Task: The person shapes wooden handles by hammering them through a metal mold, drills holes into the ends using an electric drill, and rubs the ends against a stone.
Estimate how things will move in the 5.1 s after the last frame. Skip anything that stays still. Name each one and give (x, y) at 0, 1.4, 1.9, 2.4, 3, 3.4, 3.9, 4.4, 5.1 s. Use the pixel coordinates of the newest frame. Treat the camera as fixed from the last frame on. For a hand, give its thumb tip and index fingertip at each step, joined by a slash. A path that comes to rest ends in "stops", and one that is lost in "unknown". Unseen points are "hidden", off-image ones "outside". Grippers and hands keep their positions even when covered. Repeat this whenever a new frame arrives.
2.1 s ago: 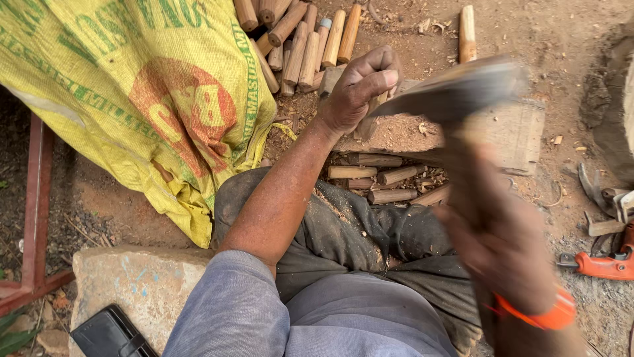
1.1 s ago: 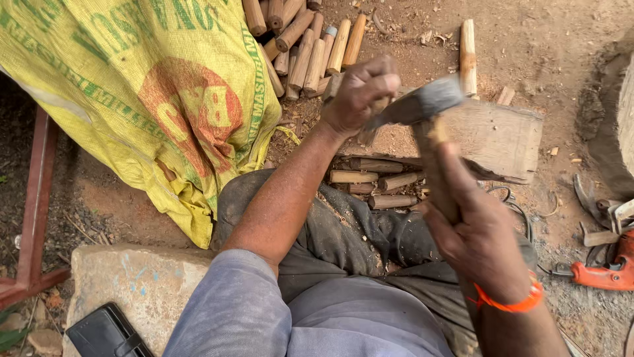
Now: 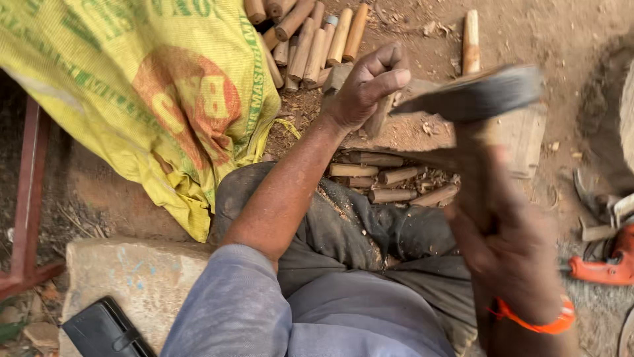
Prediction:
adze with wooden handle: (477, 174) (477, 186) (474, 182) (472, 189) (474, 185) (479, 168) (473, 181) (448, 164) (560, 159)
short wooden handle: (380, 111) (384, 104) (380, 92) (393, 108) (405, 106) (373, 74) (382, 110) (345, 64) (353, 57)
left hand: (401, 78)/(393, 85) (411, 61)/(390, 68) (372, 32)/(412, 54) (409, 78)/(406, 70) (412, 124)/(422, 97) (394, 111)/(413, 74) (370, 101)/(393, 83) (336, 19)/(348, 32) (365, 42)/(350, 31)
right hand: (458, 213)/(491, 146) (450, 214)/(499, 158) (452, 207)/(490, 154) (458, 215)/(487, 164) (459, 210)/(490, 161) (462, 195)/(499, 144) (453, 205)/(490, 156) (437, 216)/(459, 158) (445, 226)/(451, 194)

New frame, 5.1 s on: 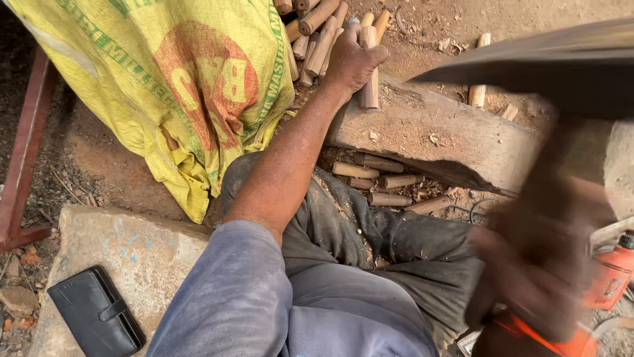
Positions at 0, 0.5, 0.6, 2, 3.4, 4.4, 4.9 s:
adze with wooden handle: (555, 183) (567, 168) (414, 151) (458, 183) (538, 193) (464, 175) (620, 205)
short wooden handle: (369, 67) (368, 72) (368, 68) (377, 70) (412, 86) (404, 85) (405, 93)
left hand: (384, 55)/(369, 42) (384, 52)/(375, 44) (385, 51)/(375, 42) (397, 41)/(386, 27) (433, 77)/(426, 54) (424, 68)/(425, 57) (424, 59)/(422, 57)
right hand: (444, 234)/(450, 207) (479, 229)/(503, 198) (437, 210)/(460, 169) (440, 219)/(473, 170) (496, 230)/(536, 195) (441, 211)/(476, 164) (495, 236)/(554, 192)

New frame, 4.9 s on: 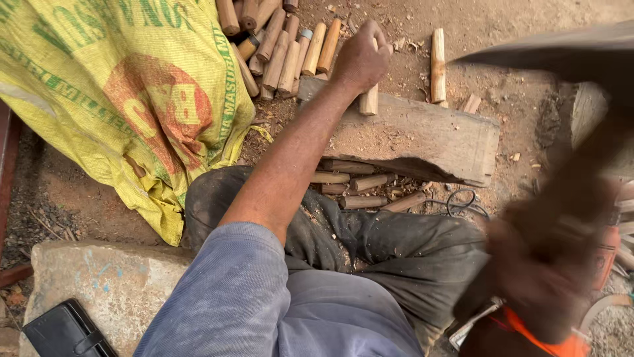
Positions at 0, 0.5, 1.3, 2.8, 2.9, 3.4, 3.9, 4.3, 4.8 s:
adze with wooden handle: (580, 174) (562, 161) (471, 155) (589, 243) (596, 230) (543, 179) (527, 185) (522, 208) outside
short wooden handle: (369, 84) (370, 80) (366, 70) (360, 87) (362, 86) (359, 81) (355, 76) (353, 74) (329, 96)
left hand: (383, 47)/(380, 45) (390, 56)/(384, 45) (388, 50)/(378, 37) (389, 36)/(375, 34) (389, 38)/(378, 35) (378, 40)/(376, 31) (376, 53)/(373, 33) (366, 54)/(368, 32) (341, 103)/(334, 79)
right hand: (465, 220)/(513, 168) (463, 215)/(528, 164) (445, 208)/(472, 156) (528, 248)/(536, 246) (504, 241)/(521, 234) (448, 217)/(494, 161) (444, 212)/(486, 164) (447, 213)/(499, 152) (565, 201)/(570, 161)

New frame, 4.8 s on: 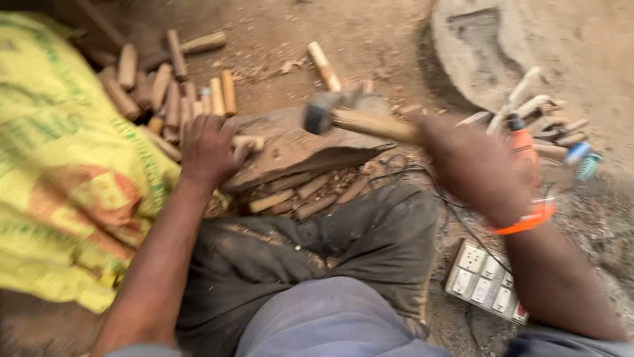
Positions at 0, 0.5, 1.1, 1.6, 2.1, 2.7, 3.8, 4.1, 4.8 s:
adze with wooden handle: (386, 127) (593, 19) (557, 15) (543, 46) hidden hidden hidden hidden hidden
short wooden handle: (236, 144) (230, 142) (226, 149) (242, 154) (246, 169) (238, 160) (209, 146) (202, 151) (319, 217)
large wooden block: (302, 144) (302, 144) (302, 144) (302, 144) (302, 144) (328, 152) (328, 161) (323, 160) (325, 153)
left hand: (248, 144)/(234, 129) (247, 143)/(227, 135) (240, 146)/(221, 141) (257, 157)/(235, 145) (261, 168)/(232, 153) (260, 163)/(224, 153) (223, 157)/(208, 160) (215, 151)/(204, 154) (332, 227)/(319, 213)
right hand: (426, 145)/(411, 115) (624, 49)/(626, 33) (587, 23)/(596, 26) unknown

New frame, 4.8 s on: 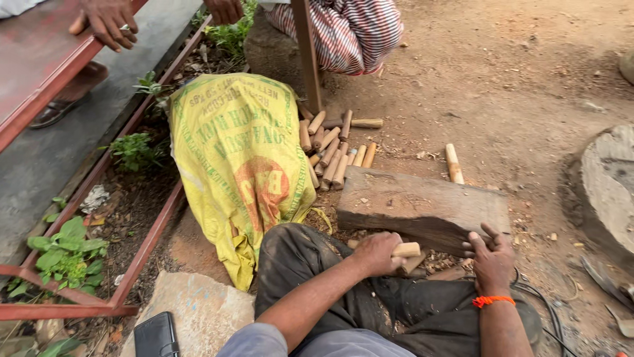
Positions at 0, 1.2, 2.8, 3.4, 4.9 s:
large wooden block: (424, 208) (419, 193) stops
orange electric drill: outside outside outside outside (583, 330)
left hand: (406, 263)/(400, 248) (357, 314)/(358, 283) unknown
right hand: (474, 235)/(483, 223) (416, 260)/(422, 224) outside (626, 341)/outside (624, 278)/outside

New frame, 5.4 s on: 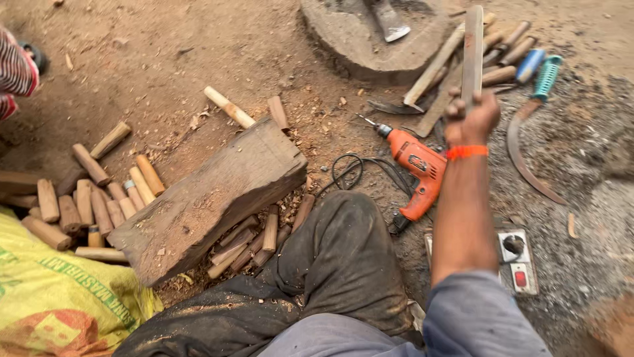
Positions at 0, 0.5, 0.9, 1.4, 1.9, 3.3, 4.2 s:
flat metal file with bent tang: (473, 60) (402, 133) (282, 222) (273, 241) (279, 249) (254, 238) (306, 208)
left hand: (183, 338)/(155, 326) (282, 265)/(279, 236) (274, 225)/(272, 208) (236, 228)/(253, 226) (209, 213)/(229, 214) (190, 212)/(196, 209) (193, 218)/(154, 214)
right hand: (478, 94)/(469, 86) (442, 218)/(417, 201) (344, 296)/(315, 279) (328, 312)/(304, 288) (334, 306)/(309, 286) (298, 301)/(287, 264) (329, 257)/(315, 235)

